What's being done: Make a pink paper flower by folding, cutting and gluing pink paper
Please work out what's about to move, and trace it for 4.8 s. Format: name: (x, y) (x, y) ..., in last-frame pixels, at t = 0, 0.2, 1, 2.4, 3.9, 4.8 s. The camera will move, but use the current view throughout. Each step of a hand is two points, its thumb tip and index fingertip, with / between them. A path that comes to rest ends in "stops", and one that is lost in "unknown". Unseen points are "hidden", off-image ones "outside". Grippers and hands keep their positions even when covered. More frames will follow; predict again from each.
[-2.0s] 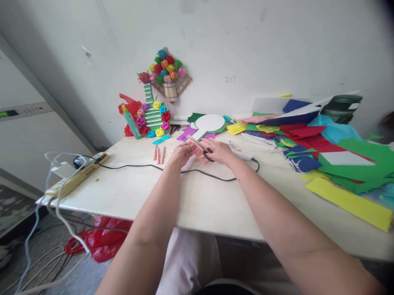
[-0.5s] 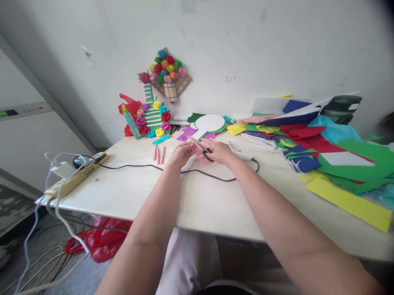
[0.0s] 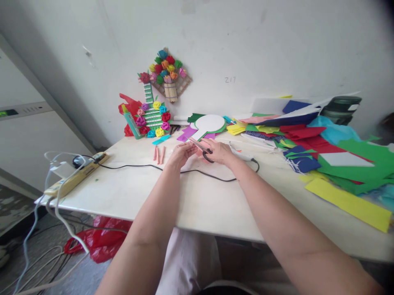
black-handled scissors: (204, 152) (204, 151) (204, 152) (204, 151) (205, 146) (204, 161)
folded pink paper strip: (195, 143) (195, 142) (195, 143) (195, 144) (189, 149) (191, 145)
flat pink paper sheet: (199, 154) (199, 154) (199, 154) (200, 156) (200, 145) (200, 145)
left hand: (193, 145)/(192, 144) (193, 145)/(193, 144) (194, 145)/(194, 144) (196, 147)/(197, 145) (186, 140)/(186, 141) (188, 139)/(188, 140)
right hand: (204, 155)/(202, 139) (204, 155)/(202, 139) (204, 154)/(201, 140) (203, 153)/(202, 139) (204, 150)/(205, 149) (197, 147)/(198, 154)

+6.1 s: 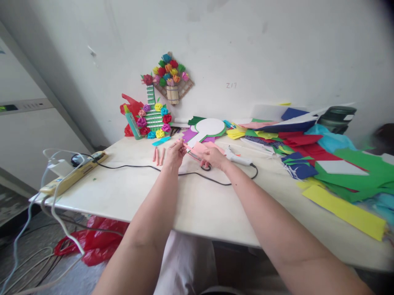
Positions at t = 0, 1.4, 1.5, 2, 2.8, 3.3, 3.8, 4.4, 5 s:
white hot glue gun: (235, 157) (235, 157) (235, 157) (235, 157) (235, 157) (235, 157) (235, 157) (229, 156) (228, 154)
left hand: (183, 140)/(183, 142) (181, 139)/(184, 139) (181, 139)/(184, 138) (192, 142)/(193, 145) (182, 138)/(190, 142) (194, 145)/(196, 146) (194, 144)/(195, 146) (192, 145)/(190, 147) (191, 146)/(191, 147)
right hand: (196, 153)/(199, 161) (199, 150)/(197, 155) (198, 151)/(198, 157) (198, 153)/(200, 158) (197, 153)/(200, 158) (200, 147)/(198, 156) (199, 151)/(198, 156) (230, 152)/(233, 148) (230, 159)/(234, 154)

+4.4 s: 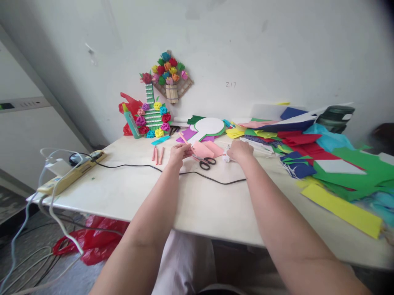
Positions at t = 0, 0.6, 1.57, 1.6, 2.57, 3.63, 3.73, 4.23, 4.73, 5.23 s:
folded pink paper strip: (188, 143) (187, 145) (205, 149) (205, 149) (191, 146) stops
white hot glue gun: (228, 156) (228, 153) (232, 141) (233, 141) (220, 144) (215, 148) stops
left hand: (191, 144)/(190, 147) (190, 145)/(190, 147) (207, 148)/(209, 149) (208, 149)/(210, 149) (192, 146)/(193, 146) stops
right hand: (230, 152)/(232, 148) (229, 158)/(233, 153) (235, 147)/(237, 146) (236, 147)/(237, 146) (216, 151)/(218, 153) (211, 158)/(210, 156) (212, 158)/(210, 156) (211, 157)/(210, 155) (211, 157)/(211, 156) (210, 155)/(214, 157)

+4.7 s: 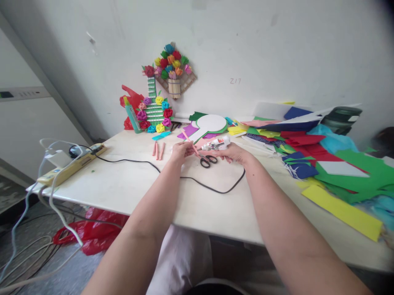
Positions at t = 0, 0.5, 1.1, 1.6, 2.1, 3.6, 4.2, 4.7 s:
white hot glue gun: (217, 145) (217, 145) (219, 144) (217, 145) (217, 145) (219, 146) (226, 138) (223, 139)
left hand: (194, 142)/(193, 144) (193, 142)/(193, 144) (193, 140)/(194, 142) (193, 140)/(194, 140) (193, 140)/(193, 142) (190, 140)/(191, 139) (199, 146)/(201, 147) (199, 145)/(199, 148)
right hand: (213, 154)/(212, 153) (212, 152)/(215, 154) (214, 151)/(217, 156) (213, 154)/(214, 157) (215, 151)/(219, 157) (215, 155)/(213, 157) (222, 143)/(222, 150) (217, 146)/(219, 151)

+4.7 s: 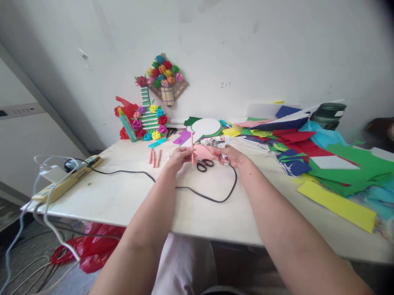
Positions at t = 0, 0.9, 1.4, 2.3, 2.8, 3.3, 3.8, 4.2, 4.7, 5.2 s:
right hand: (212, 150)/(214, 155) (211, 149)/(215, 155) (210, 149)/(216, 155) (210, 148)/(215, 153) (209, 146)/(217, 153) (210, 144)/(217, 151) (213, 144)/(214, 151) (212, 148)/(212, 155) (212, 147)/(213, 154) (216, 141)/(217, 148)

